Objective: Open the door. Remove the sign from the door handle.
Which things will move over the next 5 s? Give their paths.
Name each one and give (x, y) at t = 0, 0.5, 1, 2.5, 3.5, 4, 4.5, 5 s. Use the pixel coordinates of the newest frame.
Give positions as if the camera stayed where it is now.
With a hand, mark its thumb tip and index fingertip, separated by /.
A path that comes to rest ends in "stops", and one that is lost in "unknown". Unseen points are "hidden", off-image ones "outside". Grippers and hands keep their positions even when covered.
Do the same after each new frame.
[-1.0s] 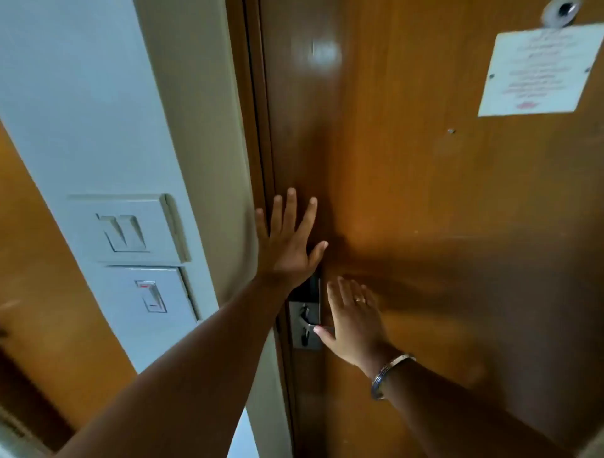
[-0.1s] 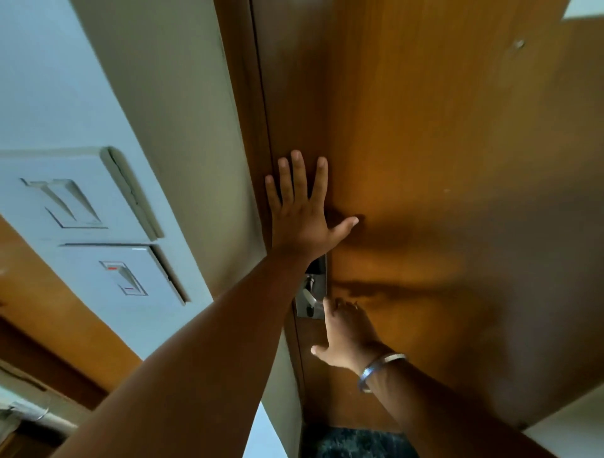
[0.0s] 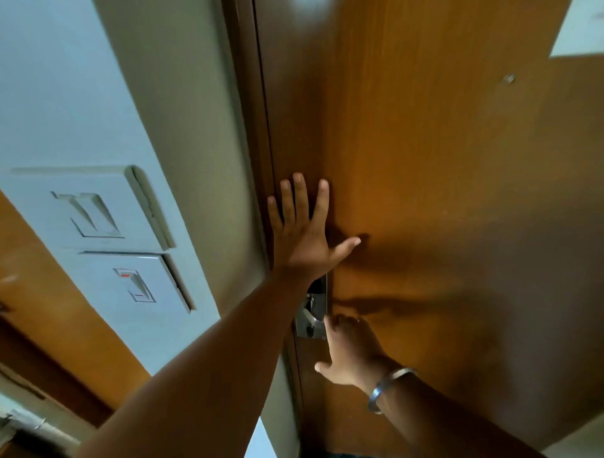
brown wooden door with lever handle: (444, 222) (438, 244) (440, 336) hidden hidden hidden hidden hidden
left hand: (356, 239)/(316, 180) (333, 263)/(312, 204) (257, 419)/(228, 330) outside outside outside (427, 444)/outside (350, 408)/(382, 402)
right hand: (313, 360)/(325, 317) (309, 398)/(315, 364) outside unknown

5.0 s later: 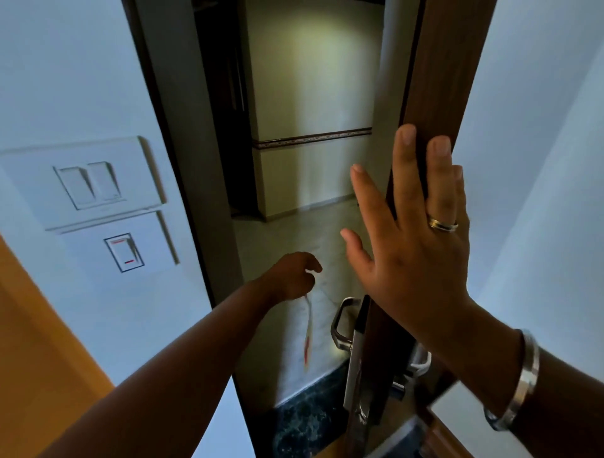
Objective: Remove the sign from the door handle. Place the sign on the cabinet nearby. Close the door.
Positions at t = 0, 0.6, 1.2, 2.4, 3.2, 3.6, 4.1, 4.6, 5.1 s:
brown wooden door with lever handle: (420, 208) (372, 205) (360, 228) (360, 228) (360, 228) (406, 216) (371, 160) (348, 158) (301, 153)
white do-not-disturb hanger sign: (309, 323) (197, 347) (235, 317) (522, 406) (538, 413) hidden hidden hidden hidden
left hand: (303, 279)/(316, 269) (247, 258)/(244, 254) (197, 220)/(201, 224) (468, 374)/(474, 368) (465, 361)/(449, 341) (448, 311)/(421, 279) (374, 240)/(357, 192) (308, 216)/(283, 175) (258, 192)/(232, 156)
right hand: (354, 215)/(369, 161) (310, 225)/(316, 165) (266, 336)/(265, 317) (542, 411)/(539, 408) (511, 390)/(504, 375) (448, 297)/(427, 257) (368, 237)/(383, 175) (312, 217)/(327, 165) (270, 191)/(280, 150)

